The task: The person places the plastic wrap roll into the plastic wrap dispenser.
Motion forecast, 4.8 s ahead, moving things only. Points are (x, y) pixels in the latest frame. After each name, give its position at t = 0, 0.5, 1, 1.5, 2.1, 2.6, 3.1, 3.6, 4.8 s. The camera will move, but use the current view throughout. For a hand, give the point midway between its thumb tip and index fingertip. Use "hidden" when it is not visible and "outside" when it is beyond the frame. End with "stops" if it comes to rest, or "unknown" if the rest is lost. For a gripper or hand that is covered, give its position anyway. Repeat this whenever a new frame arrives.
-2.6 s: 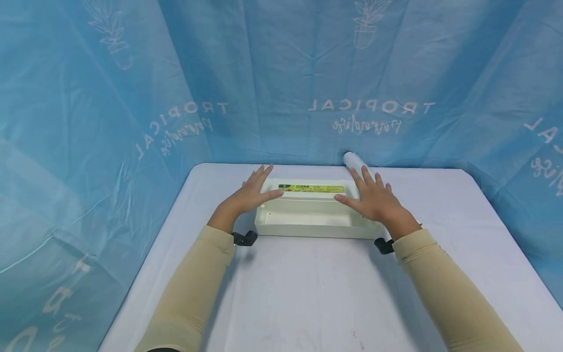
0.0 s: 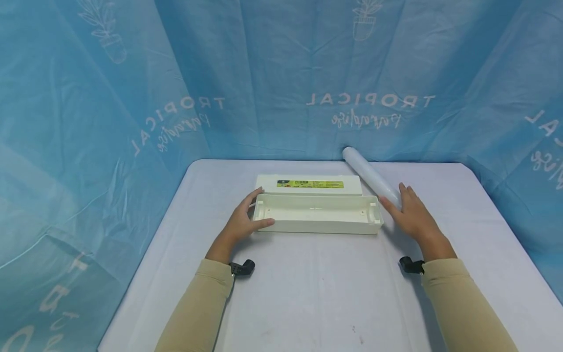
right hand: (386, 190) (387, 196) (391, 202) (391, 204) (394, 201) (396, 199) (399, 200) (399, 199) (400, 192)

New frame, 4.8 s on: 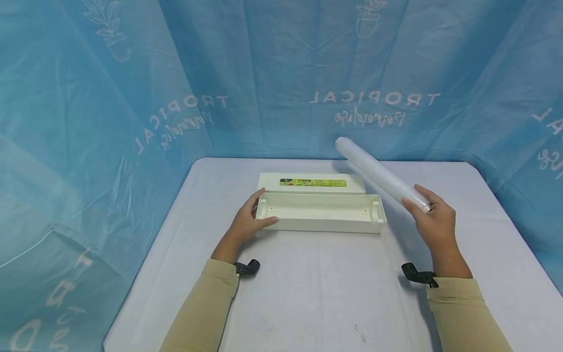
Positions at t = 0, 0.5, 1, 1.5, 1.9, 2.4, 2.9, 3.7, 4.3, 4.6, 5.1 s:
plastic wrap roll: (381, 174) (377, 173) (373, 173) (367, 175) (365, 178) (359, 183) (353, 187) (344, 196) (341, 199) (339, 199) (336, 202)
right hand: (403, 191) (400, 190) (398, 188) (394, 189) (393, 190) (389, 191) (385, 194) (378, 198) (375, 199) stops

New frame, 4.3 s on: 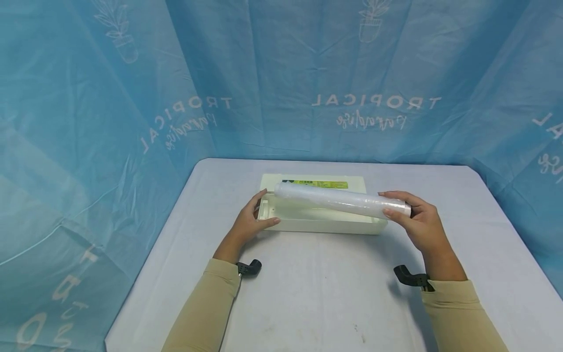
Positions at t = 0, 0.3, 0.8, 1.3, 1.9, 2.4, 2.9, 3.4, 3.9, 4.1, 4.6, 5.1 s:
plastic wrap roll: (342, 199) (341, 200) (338, 202) (336, 204) (331, 206) (328, 208) (327, 208) stops
right hand: (376, 201) (375, 201) (372, 201) (370, 201) (365, 202) (362, 202) (360, 202) stops

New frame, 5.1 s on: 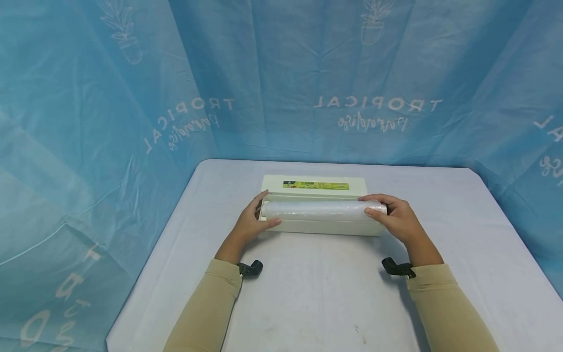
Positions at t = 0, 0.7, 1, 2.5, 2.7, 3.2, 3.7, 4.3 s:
right hand: (356, 204) (356, 204) (356, 206) (352, 211) (352, 211) (352, 212) (361, 201) (374, 197)

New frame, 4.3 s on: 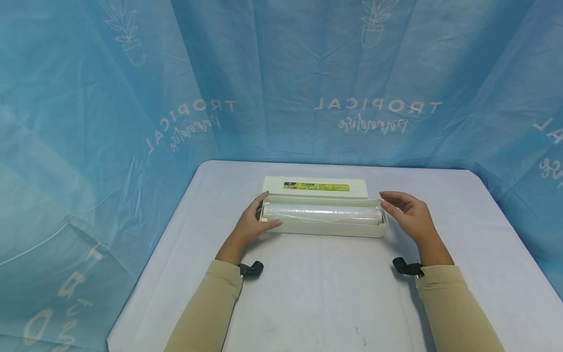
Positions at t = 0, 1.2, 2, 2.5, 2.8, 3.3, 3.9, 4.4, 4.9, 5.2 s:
right hand: (374, 198) (366, 209) stops

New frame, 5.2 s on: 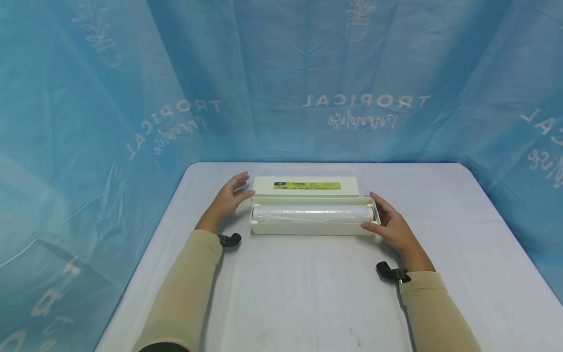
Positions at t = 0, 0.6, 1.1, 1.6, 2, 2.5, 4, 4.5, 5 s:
white dispenser lid with green label: (306, 186) (306, 186) (306, 186) (306, 185) (306, 186) (305, 186) (299, 181) (300, 176) (299, 173)
left hand: (246, 181) (252, 182) (260, 182) (264, 184) (264, 185) (264, 186) (258, 183) (258, 181) (257, 177)

